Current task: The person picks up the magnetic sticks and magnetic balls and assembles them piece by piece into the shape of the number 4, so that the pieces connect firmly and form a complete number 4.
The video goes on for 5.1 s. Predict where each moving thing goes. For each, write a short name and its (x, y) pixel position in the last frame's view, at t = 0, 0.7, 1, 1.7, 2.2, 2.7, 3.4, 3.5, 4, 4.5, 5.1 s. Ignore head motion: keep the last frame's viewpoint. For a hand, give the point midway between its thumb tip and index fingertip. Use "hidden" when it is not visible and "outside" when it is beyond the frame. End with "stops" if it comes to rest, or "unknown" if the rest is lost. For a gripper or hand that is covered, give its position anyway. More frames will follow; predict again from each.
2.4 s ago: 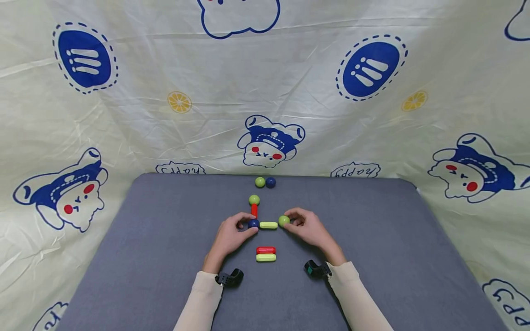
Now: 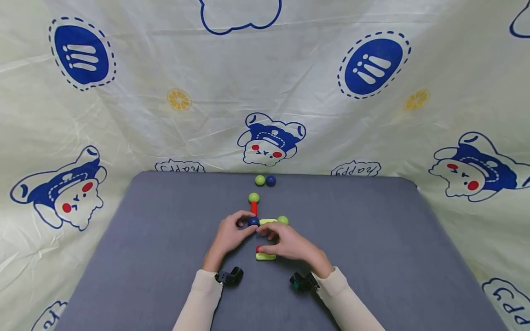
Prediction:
red magnetic stick: (259, 249) (264, 248) (264, 248) (263, 251) (263, 242) (266, 224) (278, 210) (280, 208) (286, 204) stops
right hand: (267, 239) (269, 246) (271, 244) (269, 248) (271, 242) (273, 224) (286, 203) (288, 201) (295, 198) stops

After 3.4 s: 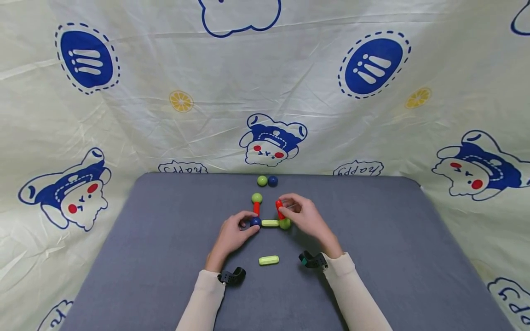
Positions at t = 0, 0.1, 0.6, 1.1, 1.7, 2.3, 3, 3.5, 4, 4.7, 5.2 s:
red magnetic stick: (280, 210) (282, 208) (288, 204) (289, 204) (289, 204) (288, 206) stops
right hand: (288, 203) (290, 202) (297, 198) (300, 197) (301, 199) (298, 200) (295, 202) (295, 202) (295, 203) (296, 202) (295, 192)

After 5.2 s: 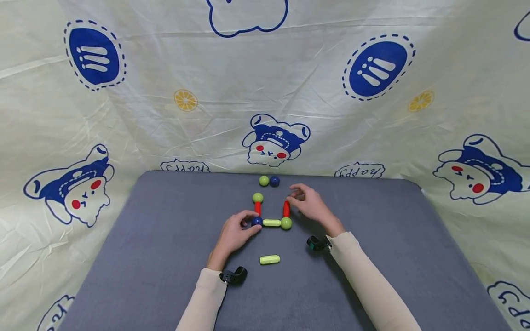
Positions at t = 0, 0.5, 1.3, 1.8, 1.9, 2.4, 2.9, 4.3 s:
blue magnetic ball: (274, 181) (274, 181) (274, 182) (275, 182) (275, 182) (282, 184) (289, 187) (289, 195)
right hand: (297, 192) (294, 184) (285, 179) (285, 180) (286, 180) (293, 183) (299, 186) (300, 194)

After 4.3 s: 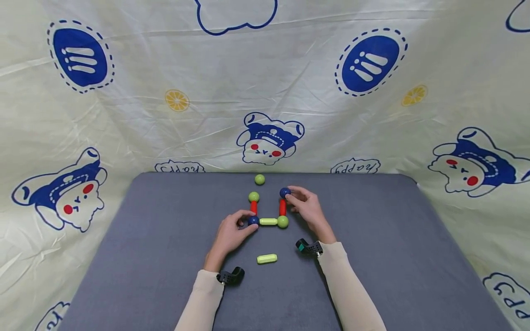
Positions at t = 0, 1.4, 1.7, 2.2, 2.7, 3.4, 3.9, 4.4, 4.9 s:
right hand: (296, 192) (292, 195) (292, 195) (292, 196) (291, 196) (294, 203) (293, 214) (289, 228) (279, 244)

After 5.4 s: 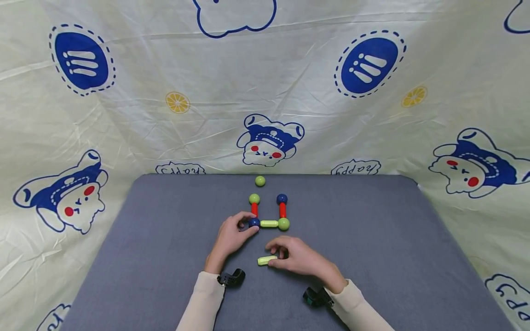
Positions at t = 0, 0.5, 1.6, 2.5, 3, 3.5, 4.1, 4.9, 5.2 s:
light green magnetic stick: (267, 260) (267, 261) (276, 249) (293, 233) (295, 229) (295, 230) (294, 232) (289, 236) (288, 238)
right hand: (276, 255) (277, 260) (286, 248) (303, 233) (305, 230) (306, 230) (306, 232) (299, 235) (298, 234)

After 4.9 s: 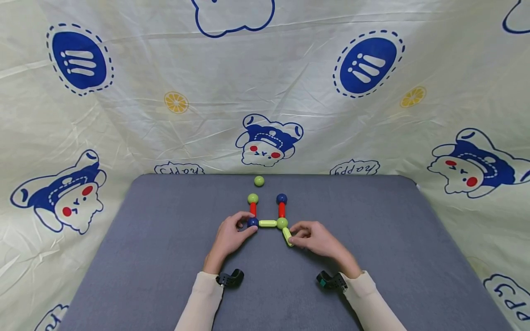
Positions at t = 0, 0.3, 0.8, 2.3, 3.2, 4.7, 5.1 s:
right hand: (298, 235) (296, 234) (295, 235) (294, 235) (290, 209) (280, 195) (274, 181)

